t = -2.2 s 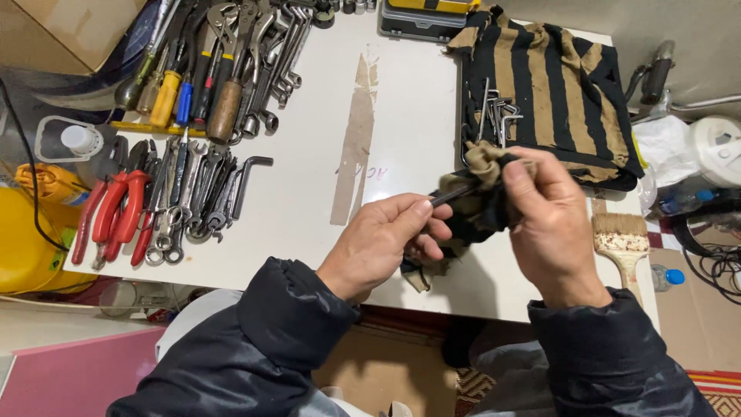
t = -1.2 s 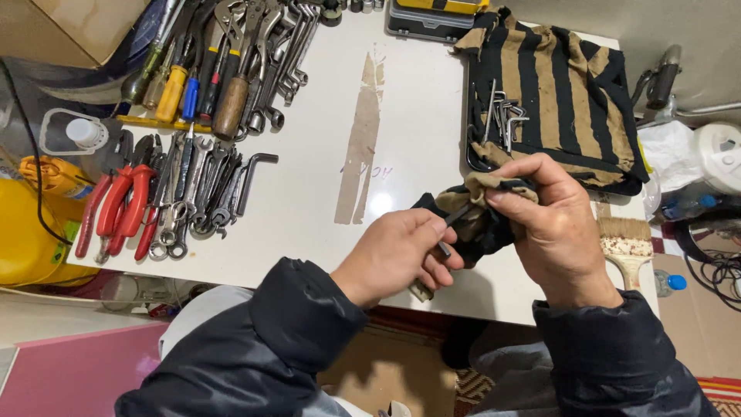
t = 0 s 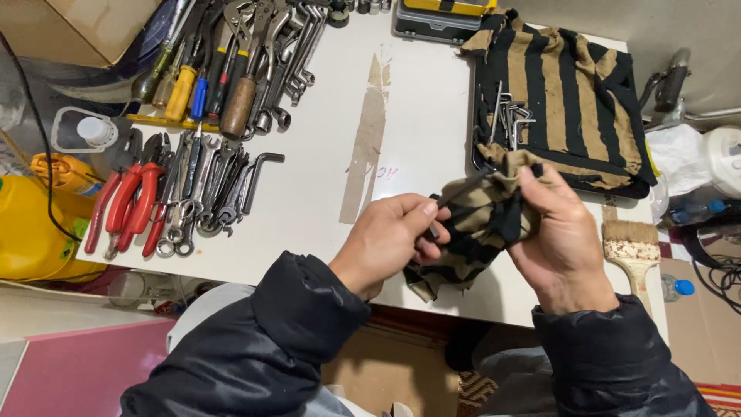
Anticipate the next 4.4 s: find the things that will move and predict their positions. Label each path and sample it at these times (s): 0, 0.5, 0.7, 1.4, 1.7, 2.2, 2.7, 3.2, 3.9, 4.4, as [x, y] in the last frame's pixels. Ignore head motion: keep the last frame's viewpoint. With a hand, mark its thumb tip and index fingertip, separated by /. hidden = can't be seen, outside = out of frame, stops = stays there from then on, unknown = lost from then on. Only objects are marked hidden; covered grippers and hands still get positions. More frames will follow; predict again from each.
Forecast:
black L-shaped hex key: [448, 196] [445, 239] [441, 237] [466, 199] [465, 203] [461, 216] [471, 204] [462, 220] [472, 208] [450, 234]
small black and tan striped rag: [477, 222] [463, 216] [461, 216] [477, 202] [488, 196] [465, 212] [490, 199] [475, 220] [479, 214] [464, 217]
left hand: [432, 205]/[447, 215] [450, 218]/[459, 236] [446, 216]/[457, 227] [452, 214]/[461, 227] [453, 214]/[463, 226] [456, 213]/[464, 226] [455, 211]/[463, 226] [451, 221]/[451, 229] [456, 219]/[464, 227] [453, 214]/[458, 221]
right hand: [523, 172]/[516, 157] [471, 200]/[472, 179] [449, 217]/[454, 193] [495, 192]/[469, 167] [543, 166]/[495, 134] [478, 196]/[477, 173] [538, 166]/[530, 164] [490, 182]/[492, 180] [522, 168]/[510, 167] [485, 191]/[468, 180]

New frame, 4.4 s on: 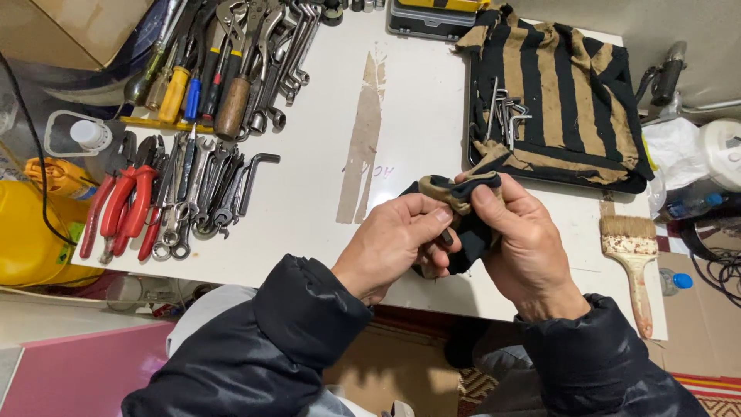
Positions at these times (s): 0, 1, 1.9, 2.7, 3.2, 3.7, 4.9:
black L-shaped hex key: [447, 233] hidden hidden [424, 202] [431, 198] [438, 194] hidden
small black and tan striped rag: [461, 215] [449, 214] [456, 227] [460, 234] [461, 230] [484, 196] [459, 244]
left hand: [449, 212]/[455, 219] [453, 178]/[469, 205] [440, 205]/[438, 191] [441, 209]/[441, 191] [431, 215]/[443, 225] [425, 208]/[432, 226] [435, 221]/[439, 247]
right hand: [481, 189]/[464, 178] [443, 206]/[444, 189] [479, 212]/[460, 198] [468, 217]/[459, 203] [472, 222]/[457, 204] [516, 188]/[521, 156] [479, 211]/[479, 190]

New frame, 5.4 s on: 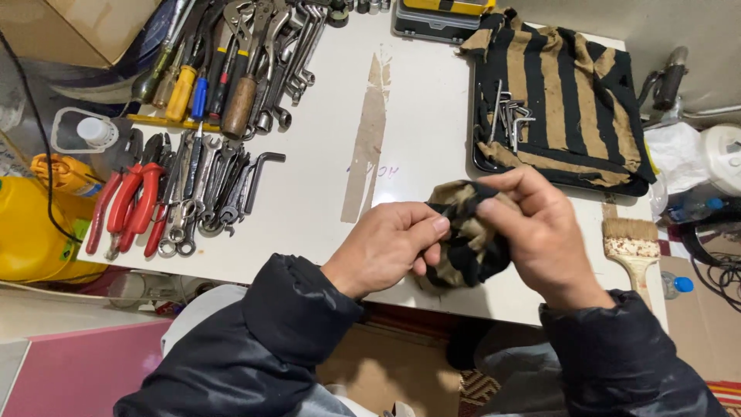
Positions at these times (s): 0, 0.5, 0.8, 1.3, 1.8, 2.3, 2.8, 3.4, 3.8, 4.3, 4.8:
black L-shaped hex key: hidden [450, 195] [450, 218] [451, 207] [451, 196] [452, 206] [438, 208] [424, 185] [419, 201] [428, 218] [420, 216]
small black and tan striped rag: [465, 234] [478, 189] [459, 224] [457, 204] [477, 204] [472, 213] [459, 211] [445, 181] [444, 207] [486, 207] [487, 229]
left hand: [441, 222]/[447, 241] [439, 208]/[451, 223] [446, 224]/[453, 239] [451, 220]/[458, 234] [447, 213]/[454, 228] [458, 223]/[447, 245] [448, 215]/[442, 241] [429, 204]/[440, 219] [426, 209]/[429, 229] [429, 217]/[440, 228] [418, 218]/[431, 232]
right hand: [481, 205]/[479, 180] [514, 174]/[516, 163] [474, 197]/[477, 184] [466, 209]/[476, 183] [509, 173]/[510, 164] [484, 181]/[495, 175] [463, 193]/[468, 185] [468, 164]/[466, 145] [444, 183]/[442, 170] [522, 188]/[529, 172] [505, 198]/[515, 181]

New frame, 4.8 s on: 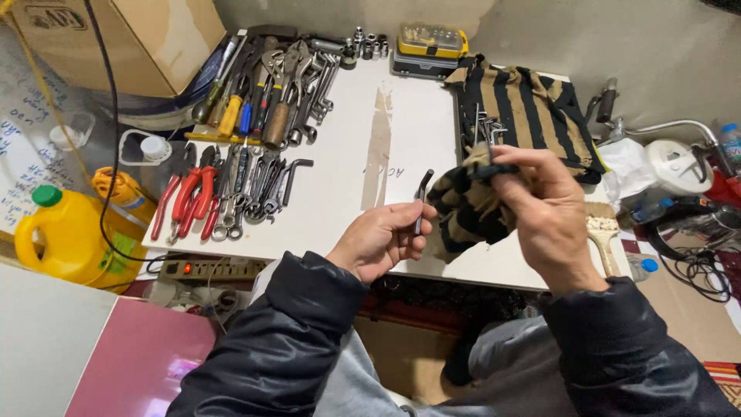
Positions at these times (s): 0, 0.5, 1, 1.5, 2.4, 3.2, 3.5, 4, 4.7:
black L-shaped hex key: [420, 199] [433, 237] [424, 225] [430, 241] [434, 221] [434, 223] [437, 227] [434, 224] [443, 216]
small black and tan striped rag: [475, 202] [431, 202] [457, 202] [422, 208] [453, 210] [457, 212] [443, 218] [440, 224] [459, 250]
left hand: [418, 201]/[431, 213] [438, 219]/[446, 237] [428, 220]/[441, 231] [437, 229]/[445, 242] [439, 229]/[443, 240] [438, 233]/[441, 246] [440, 236]/[443, 250] [438, 233]/[436, 248] [438, 222]/[440, 216]
right hand: [488, 173]/[496, 157] [446, 207]/[439, 199] [479, 183]/[481, 161] [432, 197]/[425, 186] [481, 168]/[475, 166] [480, 173]/[472, 172] [453, 194]/[448, 194] [447, 210]/[435, 192] [461, 211]/[449, 197]

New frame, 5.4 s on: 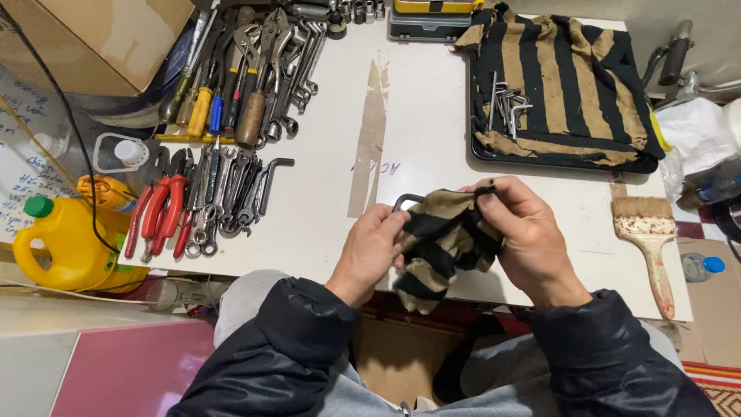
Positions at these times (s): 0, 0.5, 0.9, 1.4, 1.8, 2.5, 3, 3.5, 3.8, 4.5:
black L-shaped hex key: [398, 205] [386, 208] [385, 191] [402, 199] hidden hidden [436, 218] [440, 217] [447, 227] [426, 202]
small black and tan striped rag: [446, 241] [445, 236] [425, 228] [452, 197] [450, 224] [445, 244] [456, 238] [458, 268] [464, 232] [475, 212]
left hand: [403, 219]/[409, 223] [427, 212]/[414, 216] [426, 194]/[417, 186] [408, 206]/[410, 202] [422, 214]/[427, 219] [427, 225]/[438, 233] [432, 227]/[442, 231] [430, 224]/[437, 235] [444, 237]/[449, 253] [420, 215]/[429, 237]
right hand: [481, 195]/[472, 186] [496, 197]/[478, 205] [445, 229]/[449, 194] [472, 191]/[463, 174] [449, 202]/[452, 186] [452, 207]/[457, 219] [462, 196]/[468, 217] [474, 194]/[455, 208] [471, 199]/[480, 223] [513, 177]/[495, 170]

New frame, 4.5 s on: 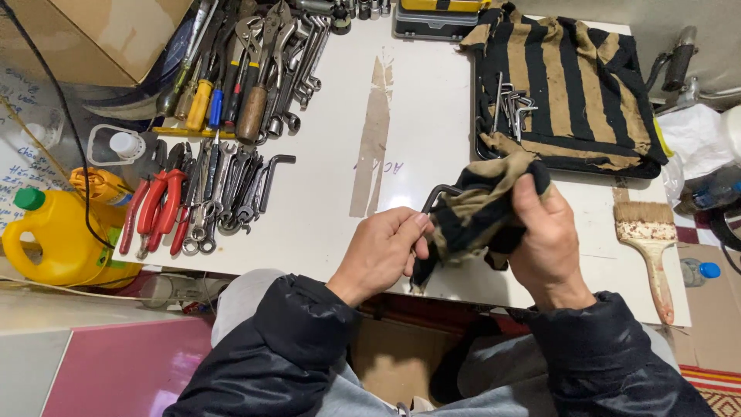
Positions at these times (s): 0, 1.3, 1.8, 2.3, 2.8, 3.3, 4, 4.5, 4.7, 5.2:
black L-shaped hex key: [430, 203] [434, 218] [433, 220] [421, 209] [409, 198] [398, 187] [408, 195] [432, 221] [431, 225] [438, 222]
small black and tan striped rag: [480, 214] [456, 241] [454, 244] [436, 212] [454, 237] [471, 217] [504, 179] [461, 228] [458, 229] [472, 237]
left hand: [423, 216]/[432, 238] [432, 226]/[438, 243] [430, 228]/[438, 237] [423, 224]/[433, 238] [432, 230]/[438, 244] [396, 201]/[408, 210] [404, 208]/[416, 216] [427, 232]/[437, 242] [431, 236]/[440, 248] [433, 237]/[443, 241]
right hand: [520, 180]/[501, 172] [449, 211]/[441, 216] [447, 211]/[444, 203] [436, 234]/[437, 211] [444, 207]/[442, 207] [465, 193]/[466, 197] [496, 174]/[497, 153] [447, 203]/[444, 197] [445, 216]/[440, 203] [467, 194]/[458, 195]

